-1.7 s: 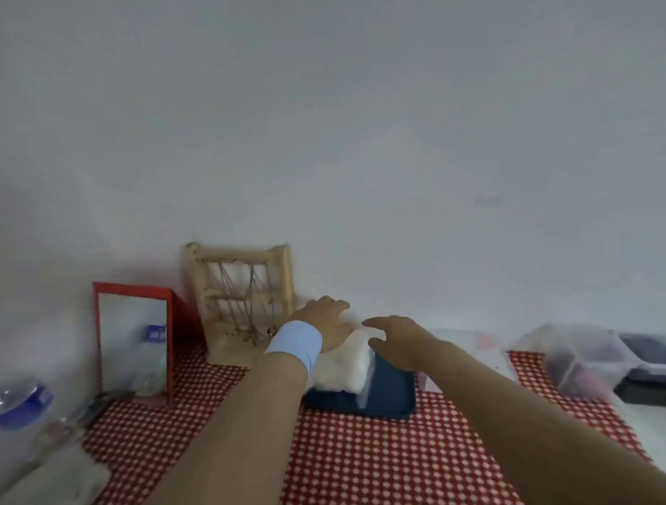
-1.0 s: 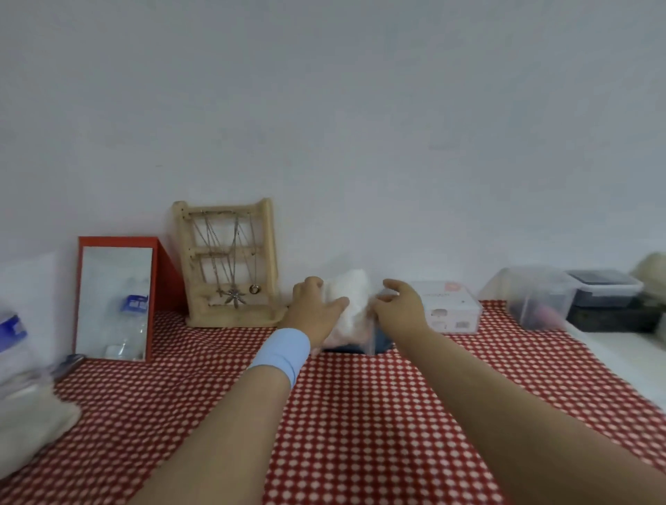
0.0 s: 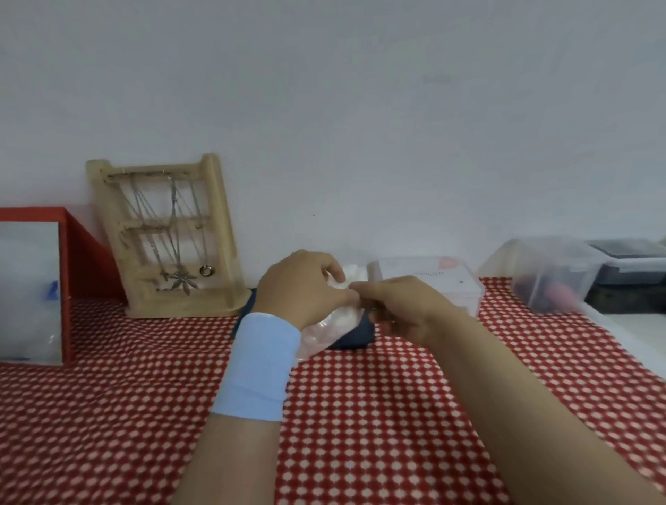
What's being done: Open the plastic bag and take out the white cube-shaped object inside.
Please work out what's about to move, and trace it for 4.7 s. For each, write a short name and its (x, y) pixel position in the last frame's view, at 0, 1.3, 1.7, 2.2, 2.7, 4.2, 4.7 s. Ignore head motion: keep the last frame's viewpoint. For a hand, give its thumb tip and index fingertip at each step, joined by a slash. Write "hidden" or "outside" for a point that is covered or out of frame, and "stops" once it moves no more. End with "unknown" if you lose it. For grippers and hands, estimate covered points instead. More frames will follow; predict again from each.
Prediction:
clear plastic zip bag: (335, 318) (341, 300) (337, 309) (355, 319) (372, 319) (353, 342) (357, 351)
heap of white cotton pads: (337, 315) (344, 294) (343, 300) (361, 311) (376, 315) (448, 397) (448, 397)
left hand: (364, 292)/(347, 280) (304, 253)/(308, 258) (317, 247)/(322, 256) (381, 322)/(372, 262) (393, 346)/(381, 259) (343, 318)/(323, 308) (338, 302)/(340, 267)
right hand: (351, 290)/(353, 306) (381, 291)/(390, 298) (388, 288)/(400, 298) (391, 271)/(398, 266) (363, 300)/(379, 294) (399, 310)/(378, 288) (377, 328)/(363, 301)

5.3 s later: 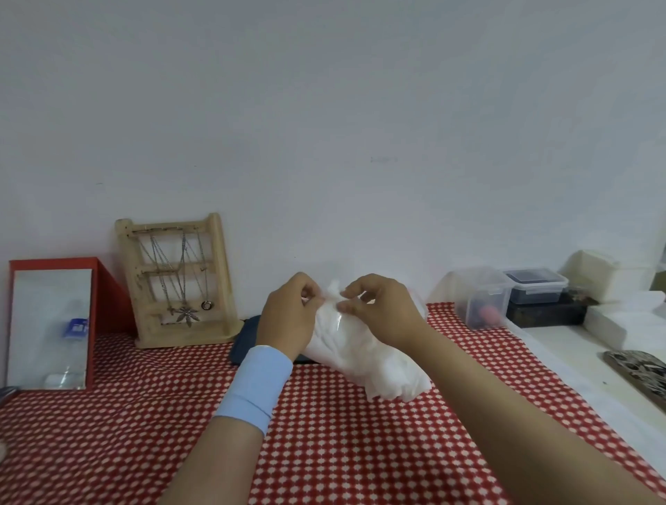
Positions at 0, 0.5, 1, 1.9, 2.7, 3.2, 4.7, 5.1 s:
clear plastic zip bag: (335, 333) (324, 347) (309, 350) (314, 343) (319, 352) (320, 350) (325, 321) (323, 328)
heap of white cotton pads: (395, 377) (395, 377) (395, 377) (372, 391) (384, 388) stops
left hand: (318, 292)/(319, 295) (321, 331)/(311, 320) (328, 347)/(312, 321) (300, 342)/(299, 336) (386, 371)/(388, 358) (362, 346)/(367, 312) (308, 292)/(298, 269) (304, 293)/(287, 318)
right hand: (337, 303)/(342, 297) (356, 359)/(361, 355) (323, 361)/(328, 353) (343, 347)/(329, 334) (399, 342)/(393, 321) (379, 364)/(371, 324) (339, 287)/(345, 295) (336, 288)/(344, 301)

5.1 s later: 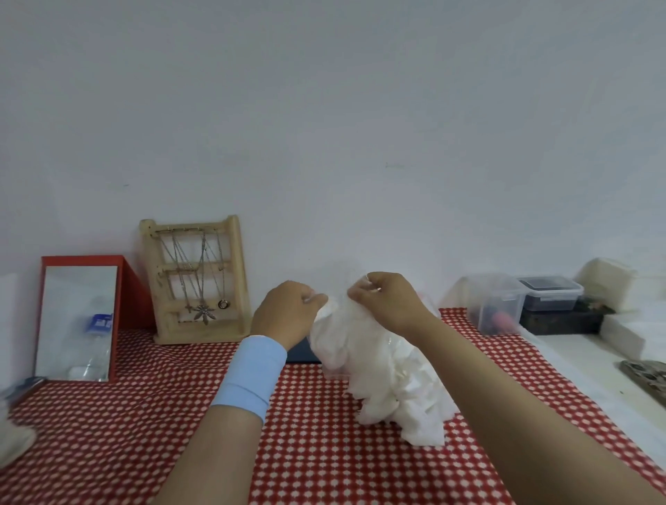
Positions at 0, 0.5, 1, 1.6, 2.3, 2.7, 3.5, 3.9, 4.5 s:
clear plastic zip bag: (338, 328) (301, 360) (299, 354) (285, 360) (283, 360) (287, 368) (285, 368) (268, 363) (283, 371)
left hand: (320, 293)/(304, 317) (279, 333)/(287, 316) (277, 337)/(281, 350) (272, 337)/(276, 325) (276, 362)/(283, 355) (308, 359)/(318, 349) (245, 365)/(241, 363) (256, 359)/(259, 366) (270, 362)/(277, 348)
right hand: (351, 290)/(359, 303) (330, 350)/(327, 325) (333, 355)/(329, 345) (292, 383)/(287, 349) (316, 369)/(300, 366) (351, 371)/(323, 348) (334, 360)/(333, 367) (275, 382)/(286, 374) (336, 385)/(349, 379)

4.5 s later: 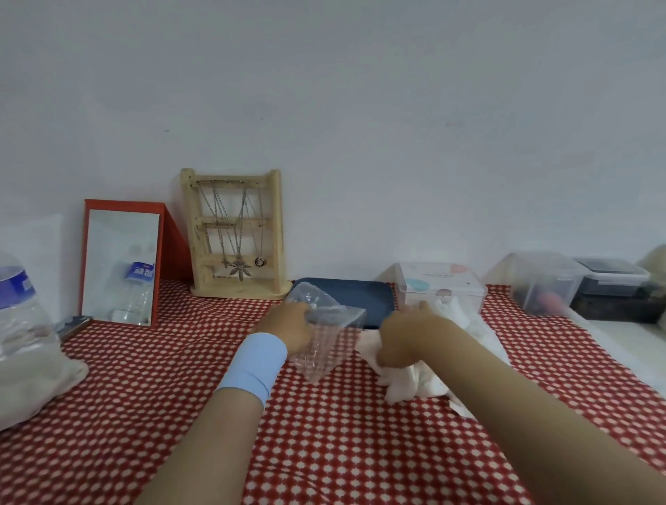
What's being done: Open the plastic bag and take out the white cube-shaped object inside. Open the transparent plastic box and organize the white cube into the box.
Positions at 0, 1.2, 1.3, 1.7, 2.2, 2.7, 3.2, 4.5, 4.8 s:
clear plastic zip bag: (323, 331) (351, 288) (362, 277) (405, 257) (413, 248) (396, 260) (389, 249) (528, 275) (522, 281)
transparent hinged box with pastel label: (439, 286) (439, 286) (439, 286) (439, 286) (439, 286) (439, 286) (439, 286) (463, 283) (455, 285)
left hand: (311, 321)/(316, 308) (336, 264)/(329, 269) (347, 248)/(349, 247) (382, 251)/(375, 235) (383, 253)/(384, 253) (363, 215)/(378, 249) (356, 218)/(363, 225) (463, 285)/(456, 272) (452, 286)/(444, 276)
right hand: (382, 349)/(393, 344) (356, 277)/(386, 232) (367, 263)/(394, 228) (422, 251)/(442, 225) (461, 237)/(464, 212) (428, 247)/(435, 254) (425, 231)/(424, 240) (561, 280)/(541, 230) (524, 284)/(517, 274)

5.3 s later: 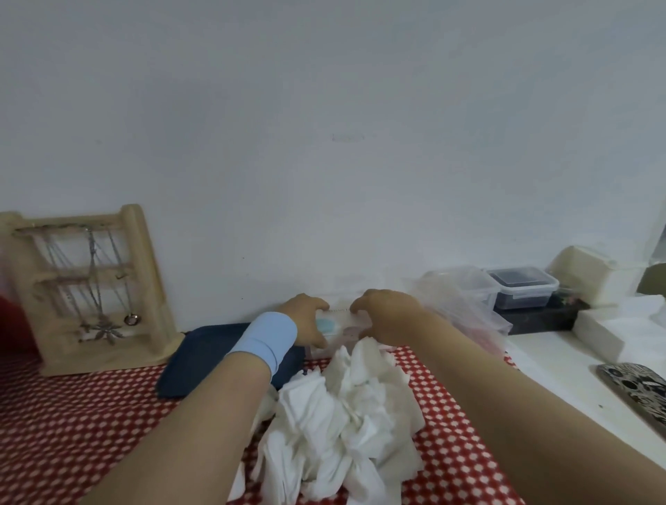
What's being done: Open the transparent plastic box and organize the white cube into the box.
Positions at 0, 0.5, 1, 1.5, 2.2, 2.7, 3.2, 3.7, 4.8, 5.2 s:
transparent hinged box with pastel label: (343, 331) (341, 332) (349, 319) (348, 316) (343, 314) stops
small stack of white cotton squares: hidden hidden hidden hidden hidden hidden (357, 370) (330, 331) (291, 319) (284, 315)
left hand: (326, 341)/(327, 304) (319, 337)/(325, 306) (326, 282)/(323, 275) (313, 280)/(312, 263) (299, 334)/(313, 297) (309, 318)/(309, 296) (353, 394)/(358, 375) (318, 325)/(320, 318) (287, 314)/(290, 314) (281, 311)/(286, 309)
right hand: (353, 332)/(350, 307) (349, 328)/(360, 313) (425, 302)/(398, 273) (408, 310)/(404, 318) (383, 317)/(368, 278) (383, 302)/(363, 298) (365, 367)/(360, 358) (330, 330)/(329, 317) (332, 327)/(333, 332) (331, 315)/(323, 316)

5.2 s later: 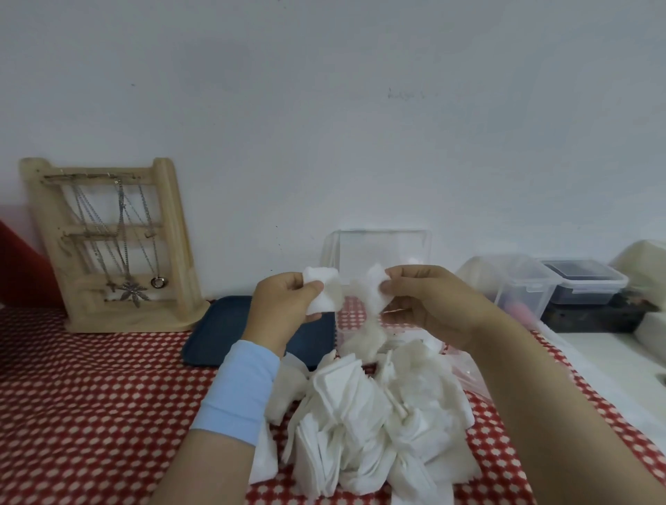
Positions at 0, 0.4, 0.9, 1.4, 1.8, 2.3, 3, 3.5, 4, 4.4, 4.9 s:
small stack of white cotton squares: (323, 289) (362, 301) (367, 305) (334, 300) (328, 296) (359, 297) (350, 304) (359, 301) (362, 288) (357, 286) (353, 292)
left hand: (319, 284)/(325, 282) (350, 291)/(359, 300) (352, 284)/(367, 297) (335, 309)/(336, 292) (320, 289)/(328, 292) (352, 292)/(357, 293) (341, 302)/(345, 294) (350, 302)/(357, 294) (348, 295)/(355, 288) (344, 284)/(361, 282) (336, 279)/(345, 282)
right hand: (378, 292)/(373, 292) (382, 289)/(374, 275) (371, 292)/(367, 267) (368, 322)/(399, 332) (370, 311)/(372, 311) (367, 289)/(375, 284) (395, 256)/(385, 264) (379, 282)/(369, 285) (371, 261)/(374, 274) (367, 269)/(371, 282) (362, 298)/(366, 292)

